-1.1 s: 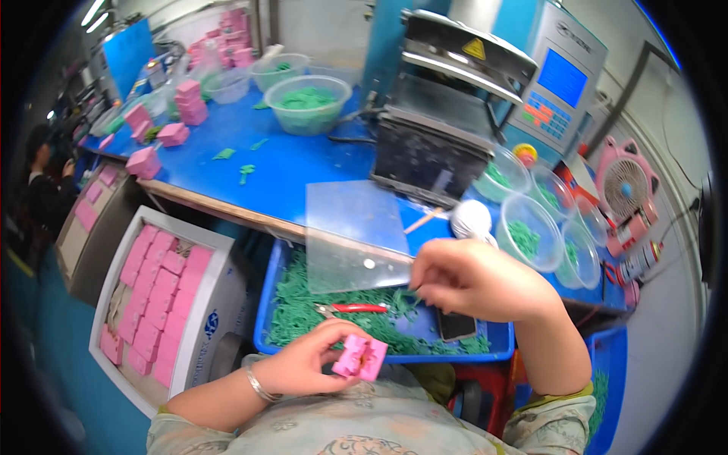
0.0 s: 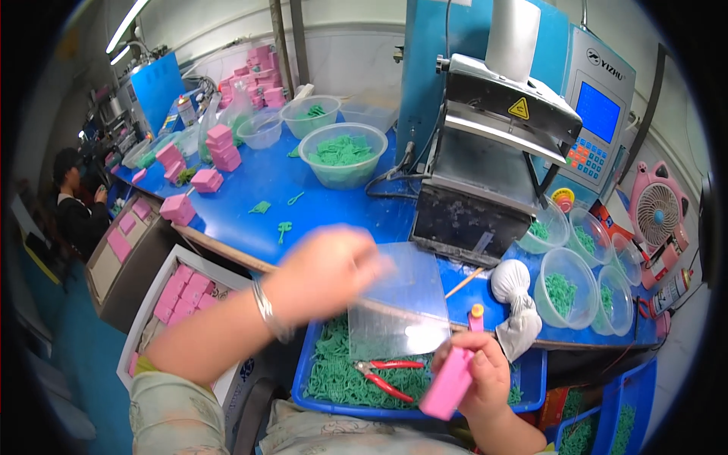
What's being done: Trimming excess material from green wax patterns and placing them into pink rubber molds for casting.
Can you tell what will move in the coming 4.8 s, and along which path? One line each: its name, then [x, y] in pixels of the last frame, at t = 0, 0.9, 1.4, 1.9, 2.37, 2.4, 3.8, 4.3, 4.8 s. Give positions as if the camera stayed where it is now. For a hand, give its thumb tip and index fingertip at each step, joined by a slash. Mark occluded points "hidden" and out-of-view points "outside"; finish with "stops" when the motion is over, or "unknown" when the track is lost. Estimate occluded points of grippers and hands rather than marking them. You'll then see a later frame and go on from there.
pink rubber mold: [447, 383] [467, 402] [471, 450] [474, 429] [398, 381] [395, 381] [389, 393] [395, 401] [418, 406]
small pink mold insert with yellow tip: [475, 318] [475, 318] [475, 318] [475, 318] [475, 318] [475, 318] [475, 318] [475, 318] [450, 394]
left hand: [376, 265]/[369, 264] [318, 132]/[312, 128] [530, 296]/[529, 278] [479, 454]/[482, 394] [359, 333]/[427, 337] [355, 325]/[425, 338] [383, 348]/[418, 374] [404, 411]/[417, 380] [396, 393]/[425, 366]
right hand: [472, 360]/[453, 347] [469, 368]/[450, 384] [466, 416]/[454, 426] [499, 411]/[493, 407] outside/[423, 437] outside/[421, 437] [496, 338]/[514, 309] [477, 324]/[487, 320] [465, 402]/[466, 385]

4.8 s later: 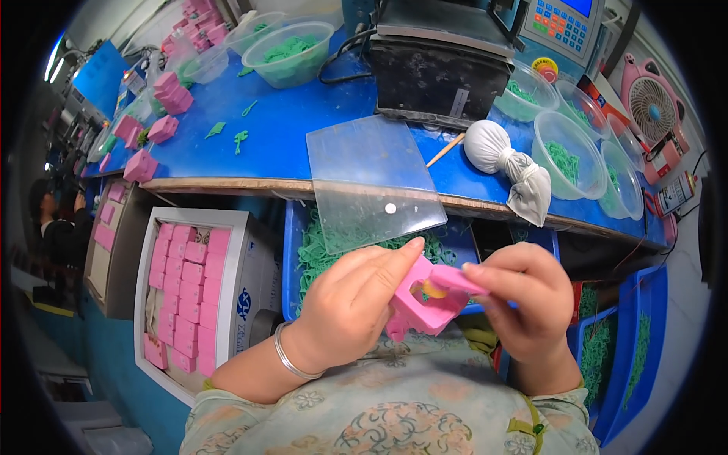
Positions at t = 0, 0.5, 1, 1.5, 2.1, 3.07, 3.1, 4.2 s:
pink rubber mold: [421, 303] [434, 347] [441, 307] [440, 303] [414, 344] [423, 336] [428, 331] [424, 307]
small pink mold insert with yellow tip: [455, 280] [438, 316] hidden hidden hidden hidden hidden hidden
left hand: [392, 290]/[419, 246] [418, 327]/[440, 305] [450, 314]/[445, 294] [436, 307]/[422, 290] [424, 320]/[421, 299] [425, 319]/[431, 292] [424, 315]/[436, 291] [426, 330]/[438, 281]
right hand: [476, 292]/[473, 265] [431, 322]/[455, 291] [439, 269]/[447, 272] [436, 287]/[441, 274] [411, 352]/[410, 333] [416, 341]/[409, 318] [419, 339]/[411, 316] [436, 324]/[439, 277]

